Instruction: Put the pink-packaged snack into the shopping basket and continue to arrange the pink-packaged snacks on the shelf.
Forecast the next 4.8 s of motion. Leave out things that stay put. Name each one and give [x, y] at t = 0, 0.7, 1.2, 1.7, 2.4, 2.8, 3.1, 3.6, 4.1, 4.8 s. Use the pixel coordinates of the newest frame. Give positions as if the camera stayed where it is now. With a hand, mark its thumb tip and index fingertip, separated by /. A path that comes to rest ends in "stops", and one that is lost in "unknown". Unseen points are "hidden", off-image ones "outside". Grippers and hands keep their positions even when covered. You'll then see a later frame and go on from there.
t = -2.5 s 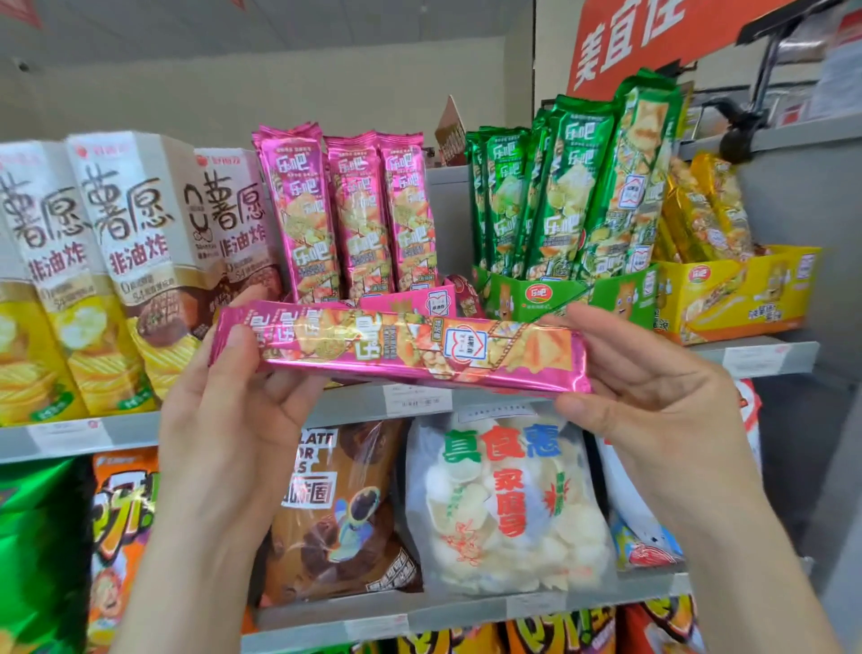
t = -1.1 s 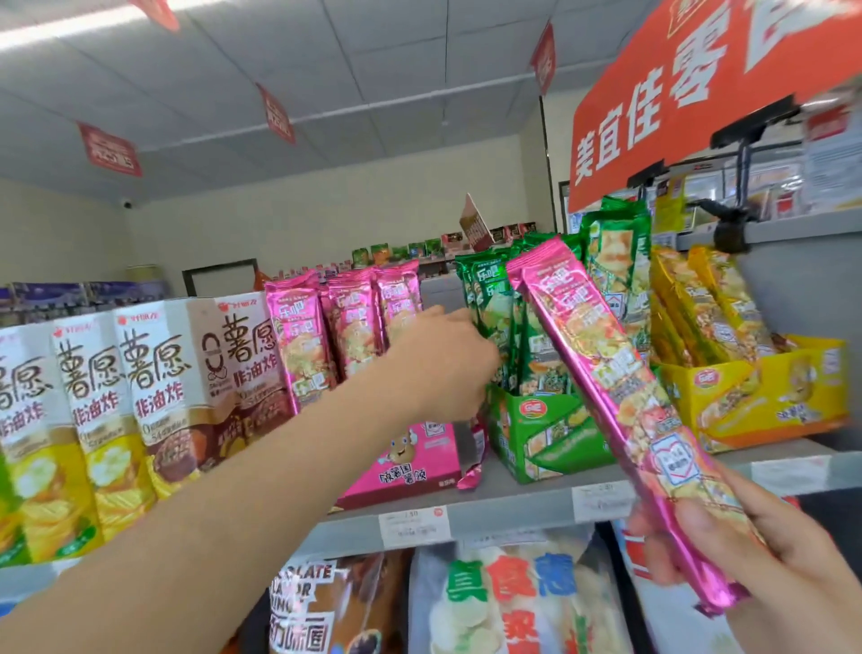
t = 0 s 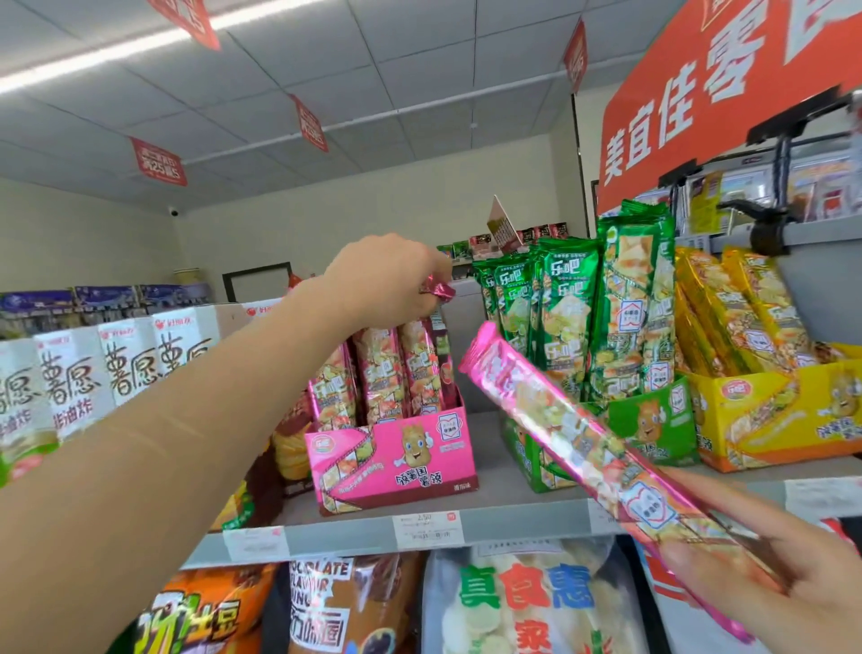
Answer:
pink snack pack: hidden hidden [529, 249] [437, 333] [445, 348] stops
torn-open pink snack pack: hidden hidden [371, 302] [367, 395] [394, 513] [438, 515] [480, 617] outside outside outside

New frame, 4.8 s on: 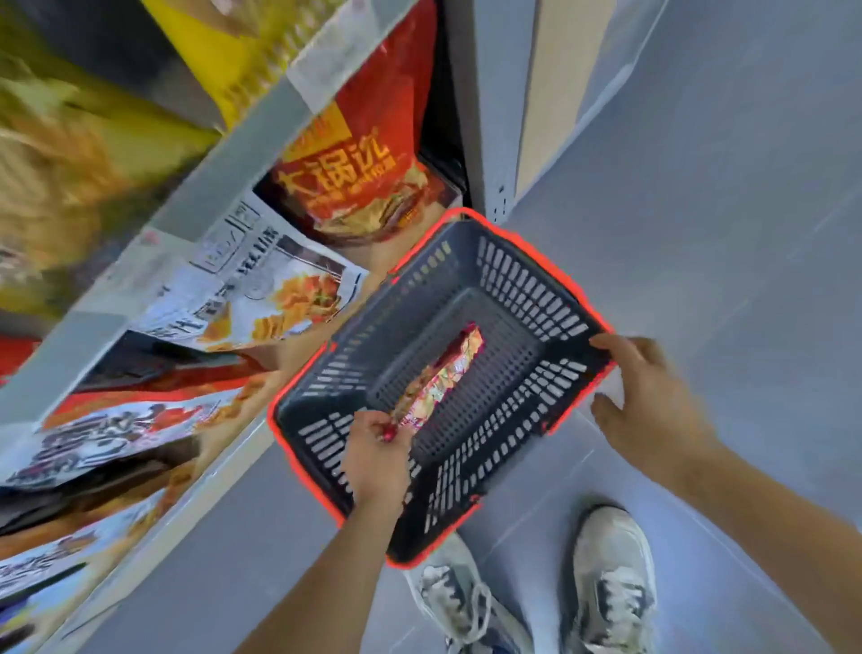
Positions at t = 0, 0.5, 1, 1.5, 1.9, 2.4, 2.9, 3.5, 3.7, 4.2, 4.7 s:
left hand: [410, 428]/[393, 425] [383, 453]/[381, 439] unknown

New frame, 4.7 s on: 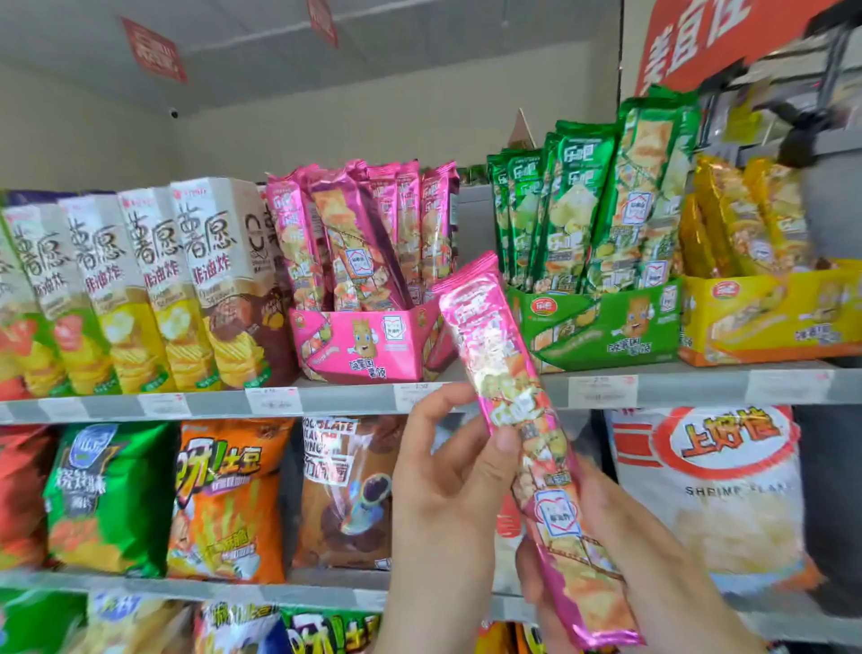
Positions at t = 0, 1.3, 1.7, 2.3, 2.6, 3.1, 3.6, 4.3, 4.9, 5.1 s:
pink snack pack: [358, 249] [358, 249] [358, 249] [373, 257] [368, 261] [375, 258] [378, 254] [383, 265] [361, 259] [349, 246]
pink snack pack: [528, 445] [577, 536] [546, 428] [460, 70] [397, 195] [400, 203] [392, 203] hidden hidden hidden
pink snack pack: [439, 229] [439, 229] [439, 229] [439, 229] [439, 229] [439, 229] [430, 217] [430, 168] [461, 205] [460, 270]
left hand: [520, 435]/[494, 396] [555, 423]/[537, 346] [546, 345]/[466, 251] [388, 203]/[361, 155] [365, 200]/[354, 138] [404, 189]/[396, 158] [398, 200]/[388, 159] [401, 196]/[388, 155] [362, 145]/[370, 140] [380, 219]/[390, 214]
right hand: [568, 550]/[497, 452] outside/[579, 548] [586, 540]/[572, 452] [416, 127]/[450, 94] [386, 232]/[397, 217] [424, 211]/[428, 236] [420, 221]/[442, 216] [422, 133]/[417, 124] [457, 163]/[439, 144] [453, 252]/[450, 217]

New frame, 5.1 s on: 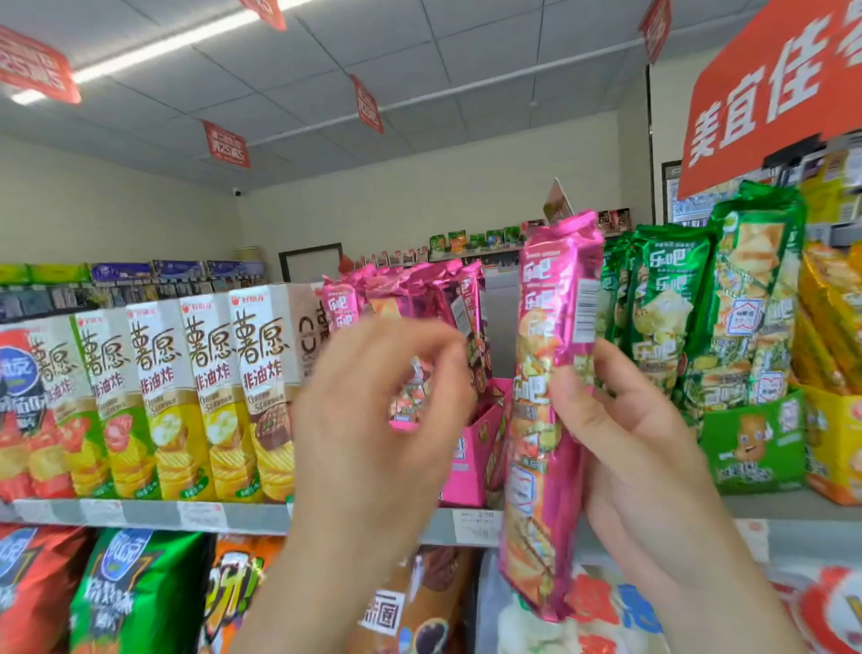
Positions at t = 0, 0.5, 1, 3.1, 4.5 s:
pink snack pack: [552, 411] [608, 547] outside outside [698, 602]
left hand: [456, 353]/[466, 342] [600, 646]/[574, 565] outside [467, 520]/[564, 508] [518, 296]/[568, 311]
right hand: [543, 391]/[530, 337] [623, 510]/[539, 446] outside/[812, 544] outside outside

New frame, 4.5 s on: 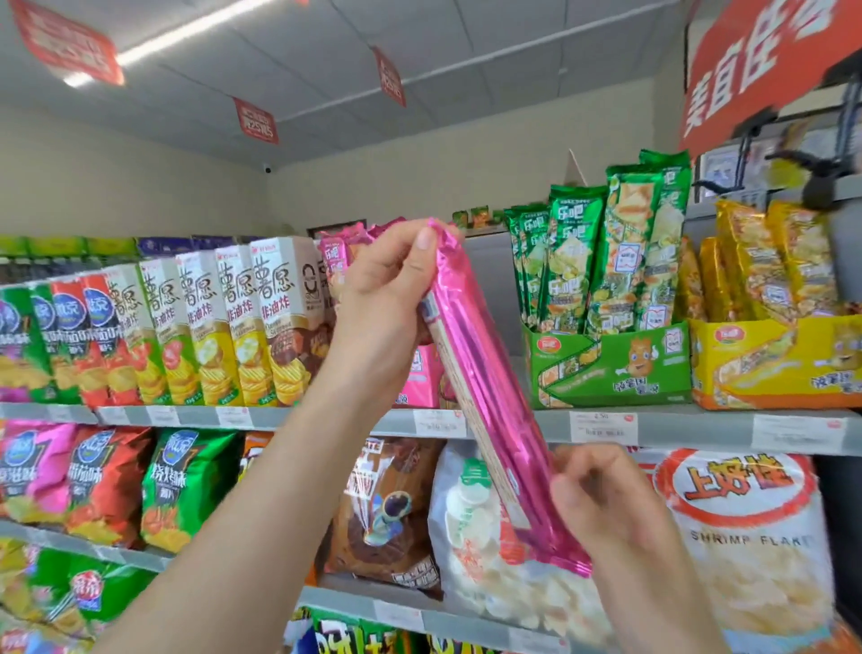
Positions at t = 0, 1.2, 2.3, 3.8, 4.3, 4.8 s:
pink snack pack: [361, 247] [400, 300] [422, 292] [434, 285] [436, 293] [436, 293]
pink snack pack: [492, 398] [449, 243] hidden hidden hidden hidden
pink snack pack: hidden hidden hidden [418, 177] [299, 140] [360, 306]
left hand: [431, 238]/[458, 246] [419, 252]/[420, 228] [406, 229]/[433, 168] [379, 109]/[400, 88] [206, 112]/[187, 85] [287, 324]/[263, 316]
right hand: [557, 511]/[545, 490] [429, 256]/[457, 249] [386, 271]/[437, 191] [407, 227]/[432, 197] [376, 202]/[396, 135] [438, 294]/[474, 224]

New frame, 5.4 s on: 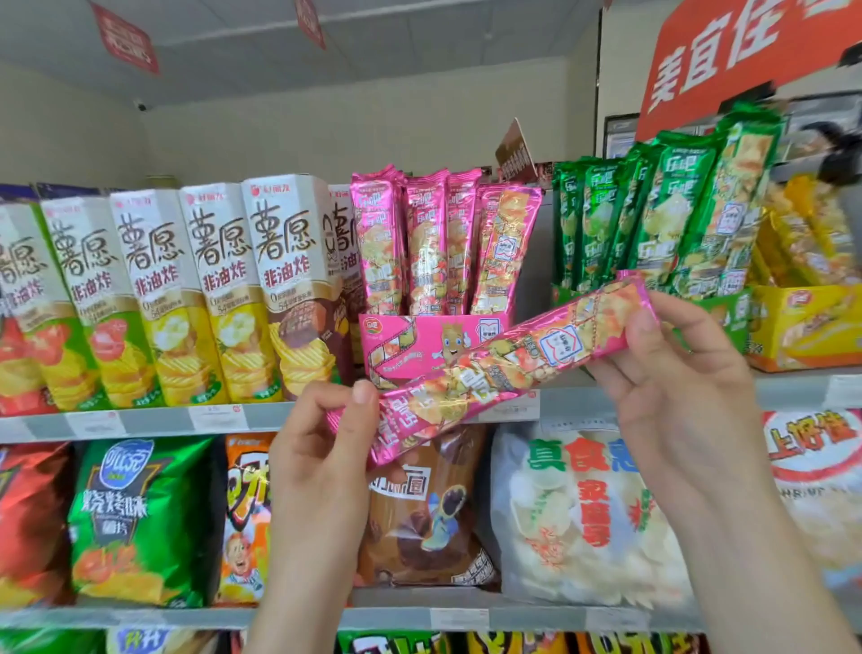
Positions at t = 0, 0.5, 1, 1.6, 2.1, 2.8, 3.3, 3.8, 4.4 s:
pink snack pack: [492, 368] [444, 395] [400, 394] [461, 390] [465, 396] [435, 454] [426, 401] [460, 408] [478, 353]
left hand: [368, 384]/[372, 413] [355, 410]/[347, 385] [258, 393]/[273, 368] [379, 436]/[377, 397] [477, 459]/[469, 390] [348, 328]/[377, 329] [293, 326]/[293, 324] [347, 385]/[358, 367] [385, 381]/[367, 347]
right hand: [634, 318]/[635, 296] [421, 417]/[413, 361] [494, 424]/[482, 356] [548, 366]/[548, 348] [489, 382]/[480, 327] [447, 495]/[438, 406] [536, 475]/[508, 404] [621, 353]/[572, 402] [595, 337]/[573, 326]

